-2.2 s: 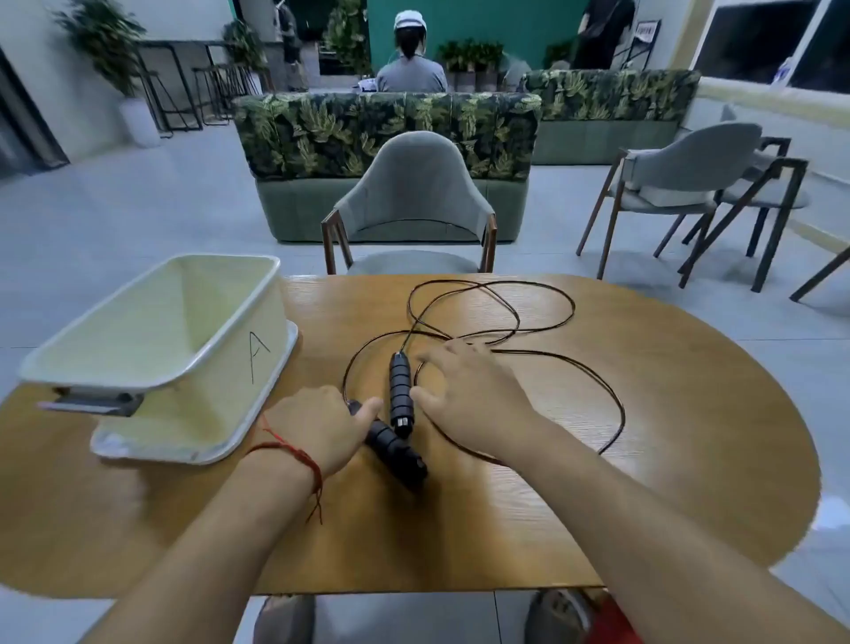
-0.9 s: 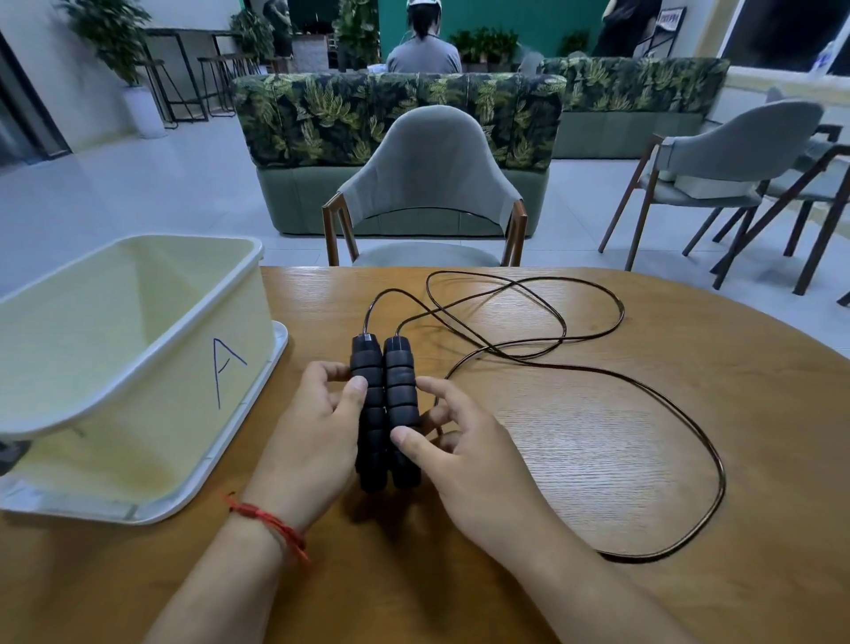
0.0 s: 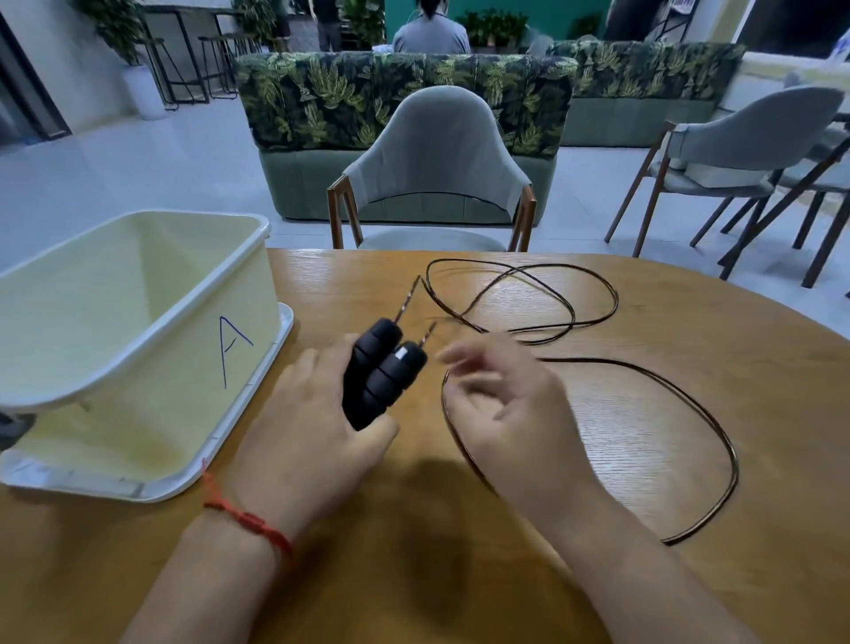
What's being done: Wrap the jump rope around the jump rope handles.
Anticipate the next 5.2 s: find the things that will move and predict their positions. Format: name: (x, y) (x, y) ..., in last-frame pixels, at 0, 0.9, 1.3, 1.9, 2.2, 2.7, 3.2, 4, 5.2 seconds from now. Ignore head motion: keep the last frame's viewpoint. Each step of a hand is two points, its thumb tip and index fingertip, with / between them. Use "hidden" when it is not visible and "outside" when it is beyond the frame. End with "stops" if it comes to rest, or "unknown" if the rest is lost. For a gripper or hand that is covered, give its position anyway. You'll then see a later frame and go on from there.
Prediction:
black jump rope: (380, 378) (343, 377) (290, 360) (328, 353) (452, 408) (500, 474) (413, 407) (395, 390) (496, 483)
left hand: (390, 422)/(382, 360) (361, 367)/(397, 337) (322, 360)/(316, 332) (369, 339)/(340, 349) (501, 428)/(473, 387) (462, 457)/(504, 411) (387, 392)/(441, 374) (348, 387)/(368, 376) (509, 499)/(509, 433)
right hand: (450, 390)/(439, 357) (406, 428)/(427, 477) (473, 409)/(525, 428) (477, 382)/(511, 403) (472, 363)/(506, 385) (487, 381)/(508, 393) (435, 383)/(434, 393) (404, 459)/(438, 472) (451, 462)/(472, 435)

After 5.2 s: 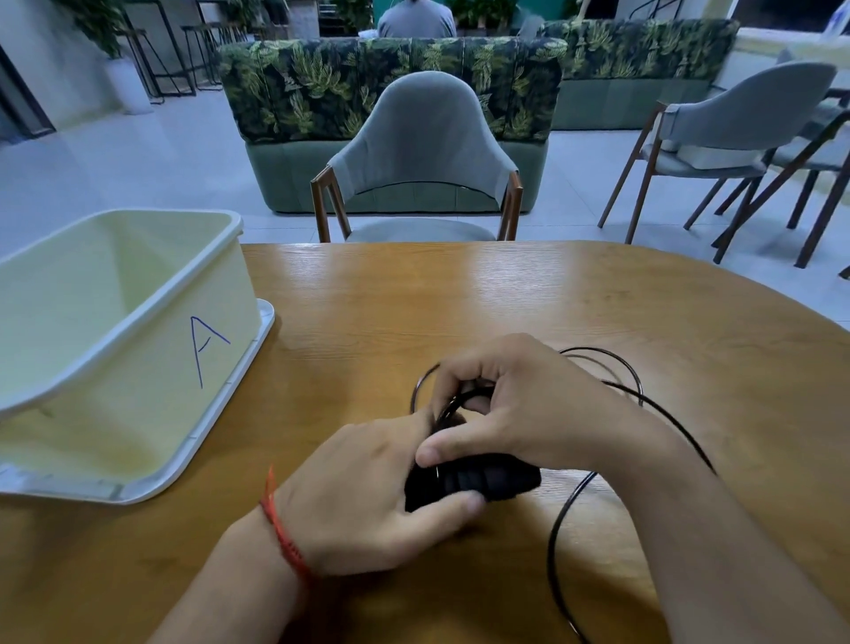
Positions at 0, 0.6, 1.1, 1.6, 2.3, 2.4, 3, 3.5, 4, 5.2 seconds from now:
black jump rope: (467, 475) (456, 454) (425, 416) (416, 399) (374, 365) (389, 368) (451, 469) (410, 390) (323, 341) (459, 484)
left hand: (479, 492)/(482, 426) (414, 442)/(457, 400) (437, 459)/(452, 368) (411, 442)/(439, 368) (389, 390)/(358, 300) (410, 415)/(378, 309) (440, 461)/(464, 415) (430, 404)/(438, 374) (365, 347)/(325, 328) (498, 532)/(466, 423)
right hand: (421, 456)/(443, 429) (416, 417)/(453, 412) (447, 384)/(437, 391) (443, 377)/(446, 383) (436, 379)/(435, 389) (432, 386)/(426, 392) (445, 428)/(473, 412) (426, 368)/(430, 395) (436, 373)/(452, 414) (458, 423)/(503, 420)

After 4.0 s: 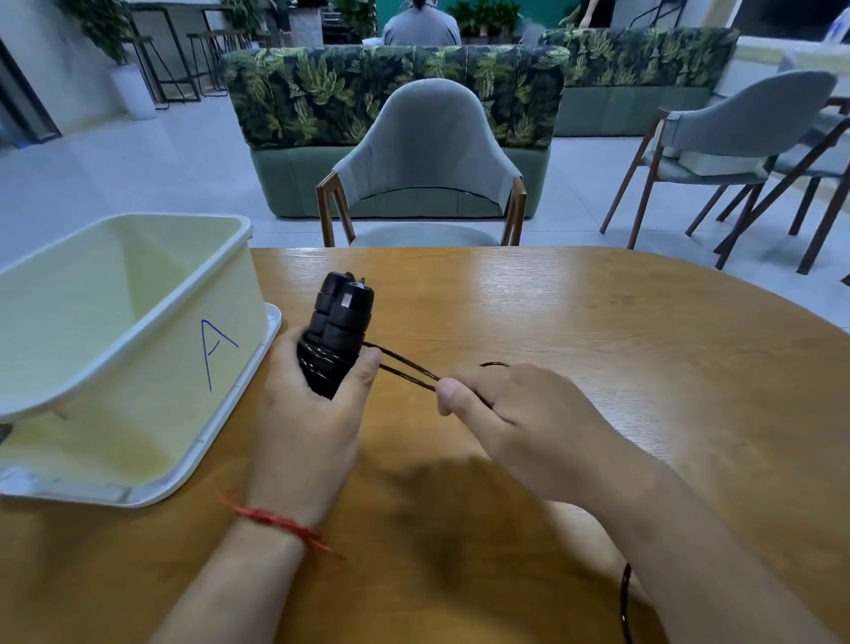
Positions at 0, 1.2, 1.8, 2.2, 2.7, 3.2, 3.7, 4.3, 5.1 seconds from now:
black jump rope: (332, 345) (469, 489) (426, 406) (267, 341) (374, 364) (465, 464) (382, 398) (373, 355) (452, 416)
left hand: (374, 352)/(334, 332) (509, 538)/(475, 428) (428, 408)/(441, 361) (275, 308)/(283, 322) (408, 383)/(357, 331) (474, 478)/(489, 427) (369, 385)/(417, 370) (402, 372)/(360, 307) (464, 444)/(440, 357)
right hand: (445, 378)/(460, 419) (469, 427)/(512, 425) (456, 345)/(473, 387) (464, 393)/(461, 428) (435, 472)/(450, 506) (498, 358)/(506, 386) (454, 369)/(450, 407) (423, 405)/(430, 427) (452, 356)/(475, 385)

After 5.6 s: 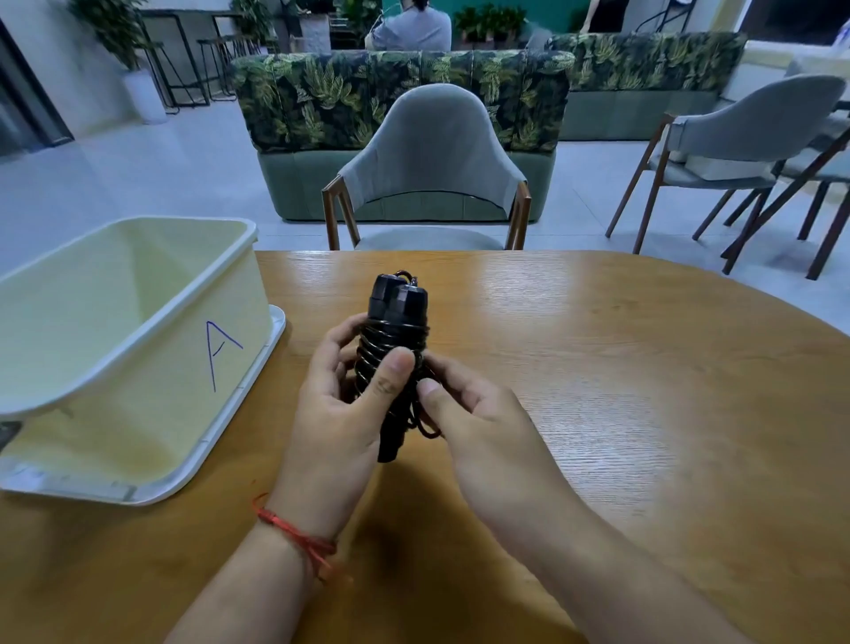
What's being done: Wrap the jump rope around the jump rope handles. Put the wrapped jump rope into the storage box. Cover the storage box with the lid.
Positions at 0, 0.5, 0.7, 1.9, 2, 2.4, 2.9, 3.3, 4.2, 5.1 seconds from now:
black jump rope: (392, 359) (369, 379) (374, 379) (57, 333) (57, 340) (106, 367) (106, 367) (106, 367) (106, 367) hidden
cream storage box marked A: (131, 351) (131, 351) (131, 351) (131, 351) (131, 351) (107, 361) (138, 354) (159, 298) (400, 360) (400, 399)
white box lid with gray handle: (177, 467) (177, 467) (177, 467) (177, 467) (177, 467) (177, 467) (177, 467) (177, 467) (122, 400) hidden
left hand: (410, 342)/(376, 313) (406, 347)/(341, 353) (388, 343)/(350, 357) outside outside outside outside outside (210, 392)/(208, 372) unknown
right hand: (430, 377)/(395, 359) (381, 423)/(412, 322) (395, 414)/(410, 324) (104, 299)/(87, 294) (101, 307)/(93, 308) (169, 307)/(190, 328) (199, 278)/(252, 275) (284, 267)/(297, 260) (553, 342)/(556, 354) (721, 169)/outside

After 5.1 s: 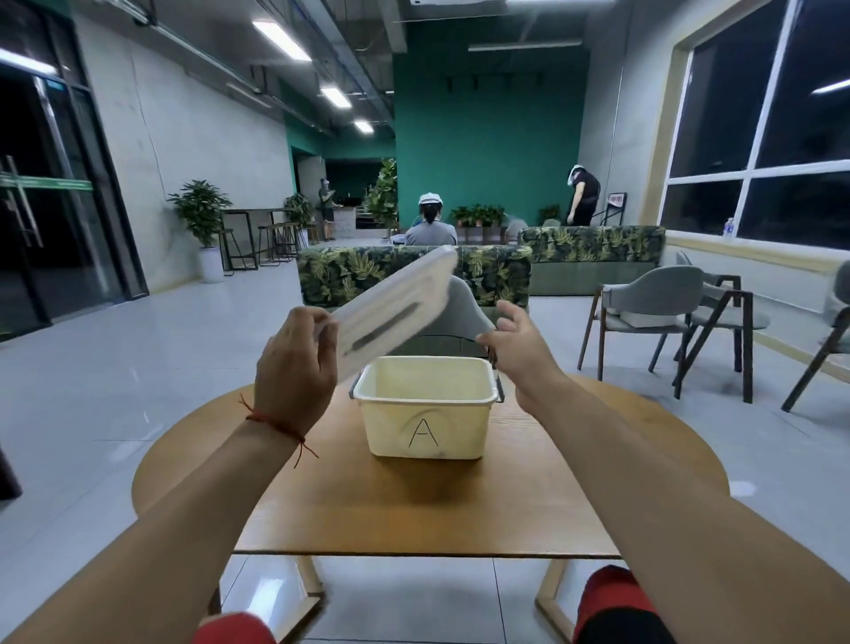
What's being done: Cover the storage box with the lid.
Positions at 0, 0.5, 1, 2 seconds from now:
white box lid with gray handle: (389, 313) (434, 321) (425, 365) (430, 373)
left hand: (326, 324)/(319, 322) (347, 321)/(347, 308) (361, 365)/(365, 378) (378, 384)/(387, 372)
right hand: (477, 337)/(497, 304) (511, 307)/(507, 298) (481, 359)/(480, 358) (476, 370)/(488, 360)

